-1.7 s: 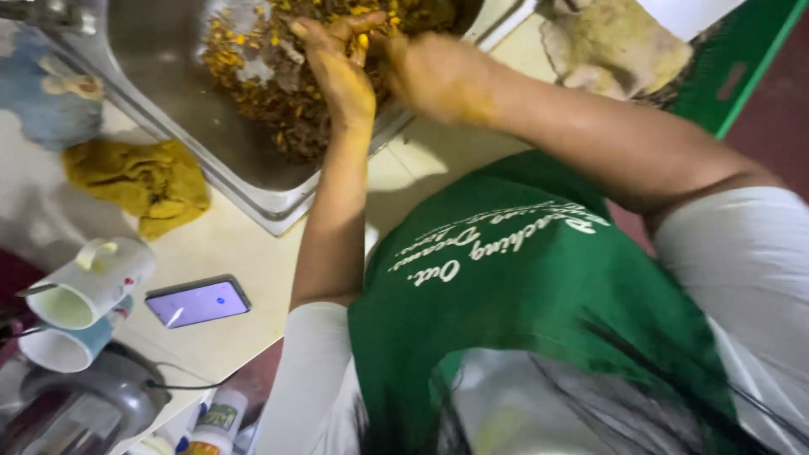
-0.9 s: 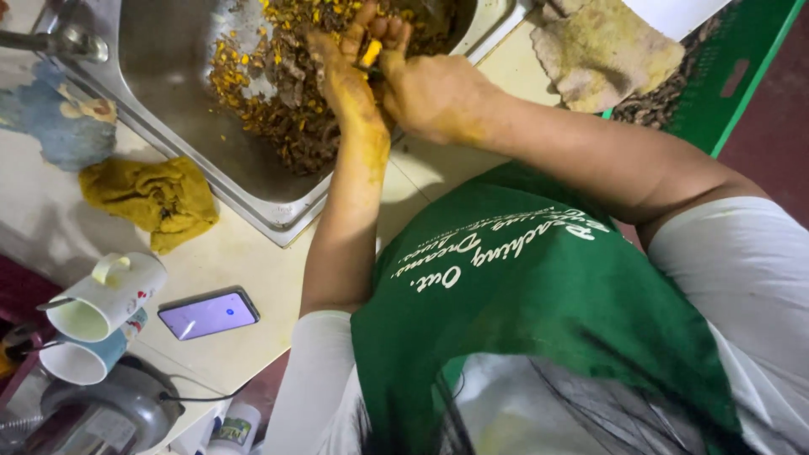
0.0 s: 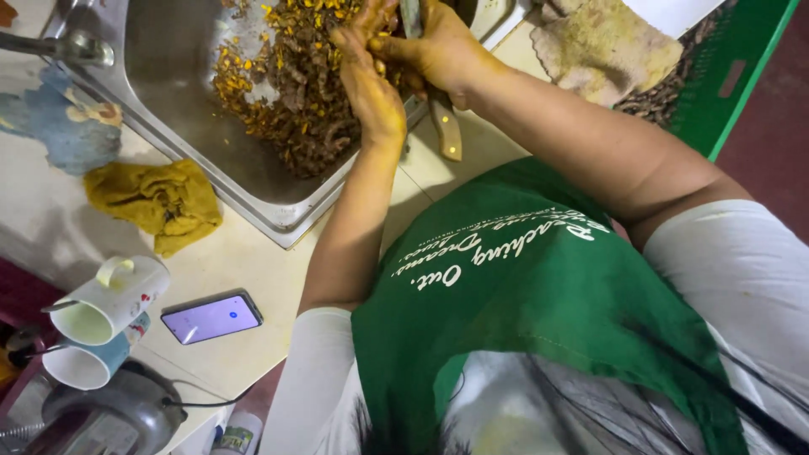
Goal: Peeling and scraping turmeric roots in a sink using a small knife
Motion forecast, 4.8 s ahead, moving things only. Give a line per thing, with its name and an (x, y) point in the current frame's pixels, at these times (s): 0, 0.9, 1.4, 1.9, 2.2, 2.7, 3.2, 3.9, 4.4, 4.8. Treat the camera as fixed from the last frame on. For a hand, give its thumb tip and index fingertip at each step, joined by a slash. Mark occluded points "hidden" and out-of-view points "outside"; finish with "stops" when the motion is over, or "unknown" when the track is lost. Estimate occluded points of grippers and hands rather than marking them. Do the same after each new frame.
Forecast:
small wooden-handled knife: (427, 70) hidden hidden hidden hidden (438, 68) (447, 25) (449, 7) (394, 68) (399, 63)
small peeled orange turmeric root: (380, 47) (373, 57) (380, 62) (371, 60) (368, 68) (384, 55) (395, 31) (399, 14) (357, 61) (373, 62)
left hand: (337, 39)/outside (307, 47)/(373, 10) (315, 57)/(377, 5) (317, 58)/(308, 3) (310, 65)/(302, 9) (328, 48)/(322, 4) (418, 39)/(404, 32) (385, 21)/(376, 4) (355, 67)/(343, 55) (375, 79)/(357, 56)
right hand: (369, 42)/(387, 40) (408, 86)/(404, 66) (415, 98)/(408, 88) (402, 82)/(407, 64) (395, 103)/(398, 77) (381, 52)/(393, 35) (387, 20)/outside outside (396, 81)/(357, 31) (407, 79)/(361, 28)

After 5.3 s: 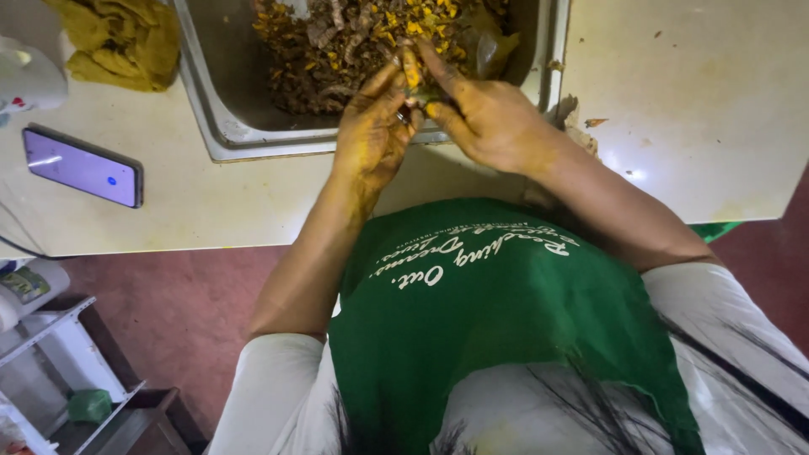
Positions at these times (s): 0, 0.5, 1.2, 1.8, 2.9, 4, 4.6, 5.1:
small wooden-handled knife: (434, 96) (433, 95) (432, 86) (435, 95) (441, 99) (444, 100) (437, 90) (469, 114)
small peeled orange turmeric root: (412, 73) (415, 79) (421, 100) (417, 102) (422, 83) (423, 84) (419, 91) (424, 84)
left hand: (408, 92)/(409, 62) (411, 94)/(409, 69) (417, 102)/(412, 79) (415, 107)/(411, 81) (417, 106)/(416, 81) (428, 112)/(408, 66) (426, 109)/(407, 72) (419, 110)/(410, 74)
right hand: (431, 109)/(422, 45) (433, 111)/(419, 49) (437, 104)/(415, 52) (439, 104)/(415, 64) (440, 114)/(424, 54) (438, 113)/(435, 43) (440, 102)/(418, 66) (444, 102)/(437, 45)

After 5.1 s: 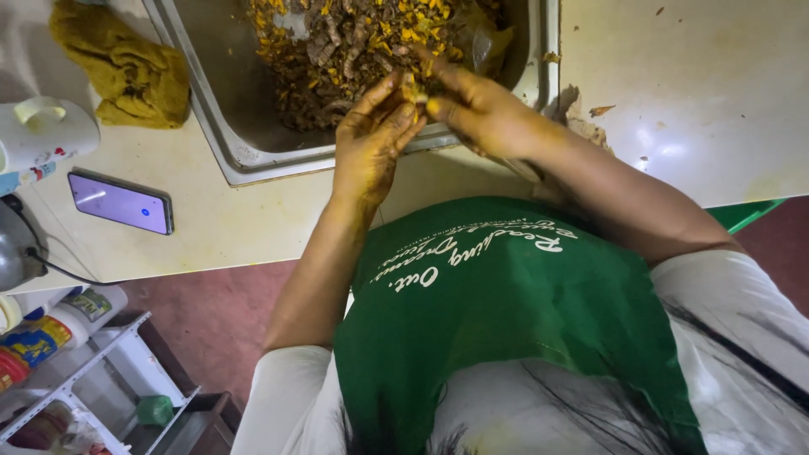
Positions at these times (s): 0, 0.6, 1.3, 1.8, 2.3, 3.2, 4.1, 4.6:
small wooden-handled knife: (458, 114) (429, 81) (425, 90) (431, 100) (444, 104) (428, 113) stops
small peeled orange turmeric root: (411, 88) (413, 96) (411, 95) (412, 97) (413, 93) (409, 95) (416, 101) (407, 119)
left hand: (408, 115)/(396, 80) (411, 117)/(404, 86) (416, 120)/(401, 90) (421, 117)/(406, 101) (413, 117)/(403, 90) (411, 124)/(400, 88) (412, 126)/(405, 105) (409, 131)/(398, 106)
right hand: (430, 105)/(419, 49) (427, 94)/(406, 67) (428, 105)/(405, 84) (428, 113)/(412, 64) (427, 106)/(415, 53) (425, 128)/(409, 63) (426, 130)/(411, 70) (425, 127)/(403, 79)

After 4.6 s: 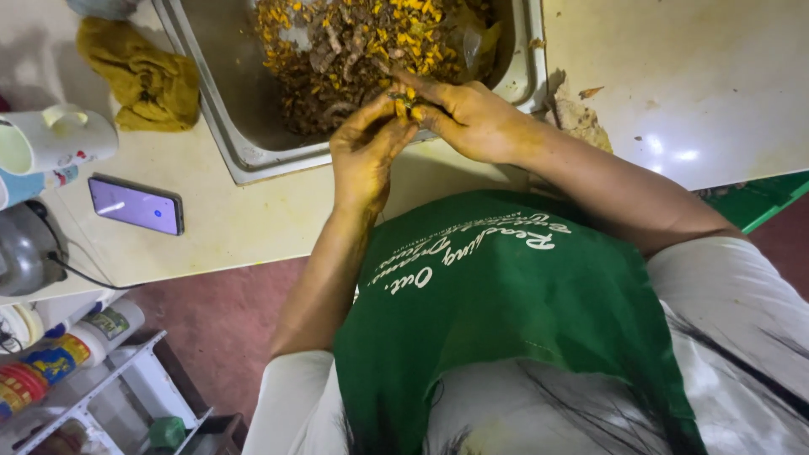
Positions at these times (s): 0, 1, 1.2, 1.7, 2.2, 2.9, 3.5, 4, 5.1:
small wooden-handled knife: (418, 102) (413, 112) (450, 140) (428, 154) (423, 129) (388, 96) (389, 75) (383, 89) (376, 86)
small peeled orange turmeric root: (402, 110) (399, 106) (396, 105) (378, 116) (346, 87) (378, 70) (378, 93) (370, 89) (364, 93)
left hand: (404, 121)/(393, 98) (401, 123)/(387, 103) (401, 126)/(387, 102) (376, 135)/(367, 111) (345, 113)/(335, 61) (366, 95)/(361, 59) (371, 103)/(371, 68) (372, 108)/(357, 79) (360, 105)/(349, 94)
right hand: (417, 112)/(394, 69) (412, 122)/(391, 76) (414, 114)/(396, 85) (391, 118)/(380, 104) (388, 94)/(394, 70) (385, 108)/(385, 35) (389, 87)/(378, 38) (381, 104)/(368, 49) (376, 109)/(371, 58)

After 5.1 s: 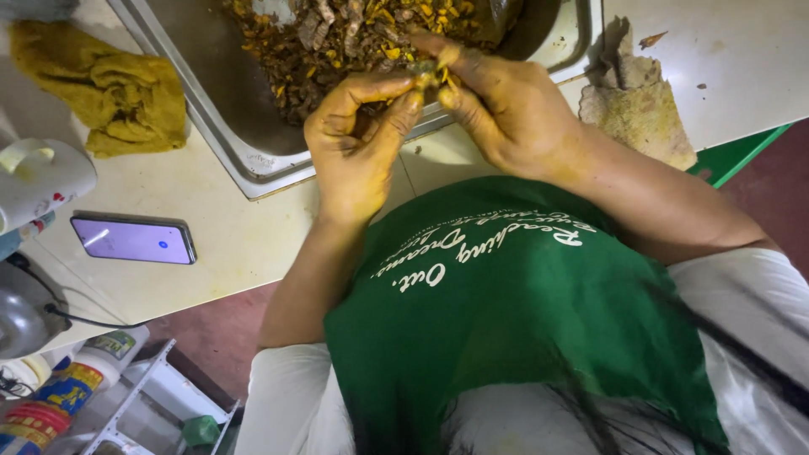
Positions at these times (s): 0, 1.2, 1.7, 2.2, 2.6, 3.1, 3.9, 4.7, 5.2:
small wooden-handled knife: (435, 73) (449, 96) (498, 130) (460, 105) (513, 82) (511, 90) (455, 37) (307, 76) outside
small peeled orange turmeric root: (418, 83) (423, 96) (439, 104) (431, 129) (528, 48) hidden hidden hidden hidden
left hand: (412, 98)/(401, 87) (420, 110)/(403, 101) (425, 123)/(423, 122) (439, 122)/(440, 125) (527, 39)/(519, 26) outside (452, 87)/(448, 62) (318, 105)/(335, 91) (339, 65)/(327, 41)
right hand: (441, 104)/(423, 36) (455, 118)/(417, 53) (469, 96)/(456, 108) (463, 121)/(434, 76) (495, 18)/(496, 53) (489, 28)/(491, 62) outside (427, 16)/outside outside

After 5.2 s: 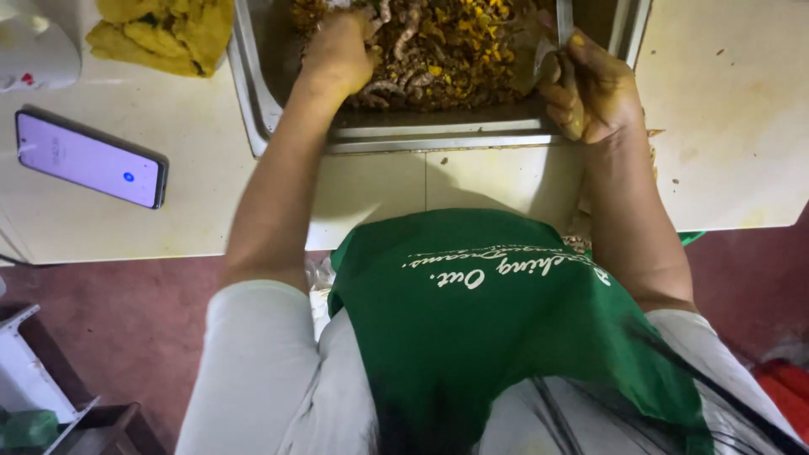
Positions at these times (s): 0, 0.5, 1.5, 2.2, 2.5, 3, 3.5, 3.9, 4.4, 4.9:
small wooden-handled knife: (565, 45) (558, 44) (554, 42) (521, 65) (477, 112) (504, 128) (533, 151) (565, 116) (559, 77) (560, 88)
brown knobbly turmeric root: hidden hidden hidden (424, 48) (417, 60) (440, 54) (495, 75) (504, 65) (504, 39) (518, 40)
left hand: (380, 61)/(375, 36) (402, 22)/(364, 10) (418, 34)/(412, 25) (422, 26)/(442, 31) (404, 35)/(427, 43) (433, 37)/(454, 0) (405, 42)/(518, 20) (416, 22)/(535, 18) outside outside
right hand: (571, 47)/(549, 42) (575, 46)/(547, 41) (569, 47)/(547, 45) (522, 66)/(522, 44) (483, 133)/(481, 86) (504, 153)/(493, 112) (544, 172)/(523, 136) (570, 146)/(543, 119) (567, 109)/(554, 114) (572, 111)/(552, 103)

